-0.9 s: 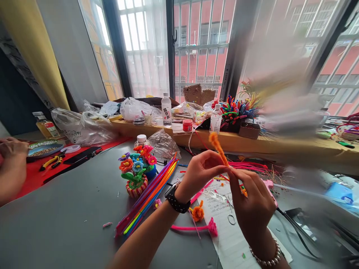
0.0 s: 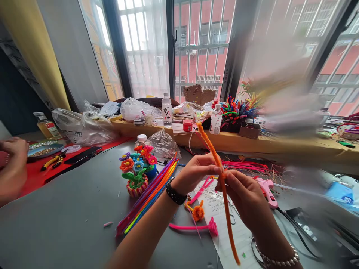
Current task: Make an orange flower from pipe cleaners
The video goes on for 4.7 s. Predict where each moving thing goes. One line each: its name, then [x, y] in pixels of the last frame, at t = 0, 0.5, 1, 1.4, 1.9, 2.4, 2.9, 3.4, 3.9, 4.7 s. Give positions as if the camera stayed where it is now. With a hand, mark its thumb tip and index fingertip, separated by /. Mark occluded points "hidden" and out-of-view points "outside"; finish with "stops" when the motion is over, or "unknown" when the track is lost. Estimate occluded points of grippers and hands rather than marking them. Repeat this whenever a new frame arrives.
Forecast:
long orange pipe cleaner stem: [223, 184] [225, 186] [237, 175] [235, 185] [227, 189] [232, 171] [230, 170] [230, 188] [231, 180] [248, 176]
left hand: [224, 170]/[221, 174] [227, 173]/[225, 175] [237, 170]/[236, 166] [229, 168]/[232, 169] [227, 174]/[231, 181] [234, 168]/[230, 167] [226, 169]/[228, 169] [227, 172]/[229, 174] [245, 177]/[237, 168] [230, 177]/[234, 182]
right hand: [228, 175]/[219, 176] [224, 174]/[220, 187] [234, 178]/[233, 172] [231, 177]/[227, 181] [227, 181]/[221, 192] [230, 177]/[230, 170] [230, 178]/[225, 177] [228, 175]/[221, 183] [239, 170]/[236, 171] [234, 180]/[232, 173]

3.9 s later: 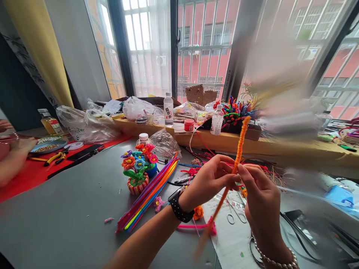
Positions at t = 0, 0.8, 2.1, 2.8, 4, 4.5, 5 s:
long orange pipe cleaner stem: [231, 179] [247, 176] [233, 170] [230, 168] [235, 161] [240, 162] [240, 164]
left hand: [245, 176]/[238, 167] [230, 176]/[234, 182] [230, 173]/[228, 173] [229, 173]/[229, 173] [205, 166]/[203, 163] [211, 184]/[211, 182] [210, 184]/[211, 181]
right hand: [239, 170]/[236, 171] [233, 180]/[232, 173] [234, 171]/[233, 171] [230, 170]/[231, 173] [254, 173]/[252, 165] [231, 168]/[227, 167] [233, 166]/[230, 166]

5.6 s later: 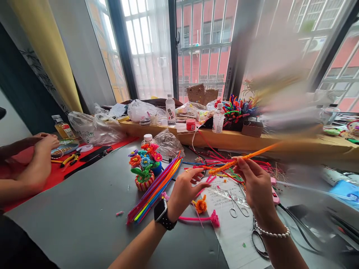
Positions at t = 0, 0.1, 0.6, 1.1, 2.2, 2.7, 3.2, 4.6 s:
long orange pipe cleaner stem: [241, 159] [242, 159] [229, 173] [252, 180] [224, 186] [221, 188] [234, 190] [248, 186]
orange pipe cleaner flower head: [200, 205] [200, 205] [202, 205] [200, 197] [213, 131] [214, 131] [212, 131] [243, 156]
left hand: [211, 185]/[205, 173] [207, 198]/[200, 193] [206, 205]/[201, 198] [203, 194]/[200, 196] [216, 137]/[206, 130] [215, 137]/[206, 128] [213, 141]/[204, 129] [240, 160]/[235, 155]
right hand: [239, 160]/[237, 159] [244, 158]/[241, 157] [238, 162]/[232, 156] [250, 158]/[249, 151] [222, 165]/[217, 165] [221, 165]/[214, 166] [234, 160]/[230, 160] [249, 159]/[248, 158]

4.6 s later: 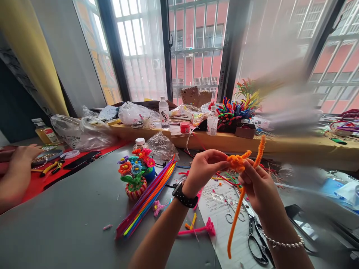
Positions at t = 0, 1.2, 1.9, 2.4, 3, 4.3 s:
long orange pipe cleaner stem: [243, 191] [242, 192] [243, 193] [241, 197] [235, 201] [229, 243]
orange pipe cleaner flower head: [237, 162] [234, 163] [235, 163] [235, 160] [235, 156] [204, 192]
left hand: [235, 165]/[230, 159] [231, 162]/[217, 154] [231, 161]/[220, 154] [231, 157]/[222, 150] [245, 172]/[241, 153] [208, 199]/[207, 189]
right hand: [244, 163]/[242, 161] [237, 166]/[238, 165] [241, 166]/[240, 165] [242, 163]/[235, 162] [239, 162]/[234, 164] [209, 199]/[209, 189]

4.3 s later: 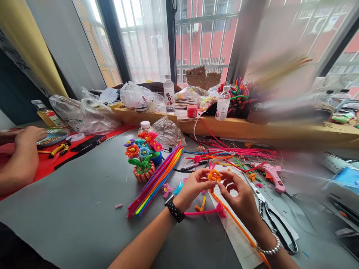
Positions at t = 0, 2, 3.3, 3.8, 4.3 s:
orange pipe cleaner flower head: [214, 176] [211, 173] [210, 172] [216, 169] [254, 161]
left hand: [219, 183]/[216, 174] [213, 179]/[210, 170] [211, 178]/[208, 170] [217, 174]/[215, 165] [255, 169]/[254, 159]
right hand: [219, 183]/[219, 174] [265, 174]/[275, 174] unknown

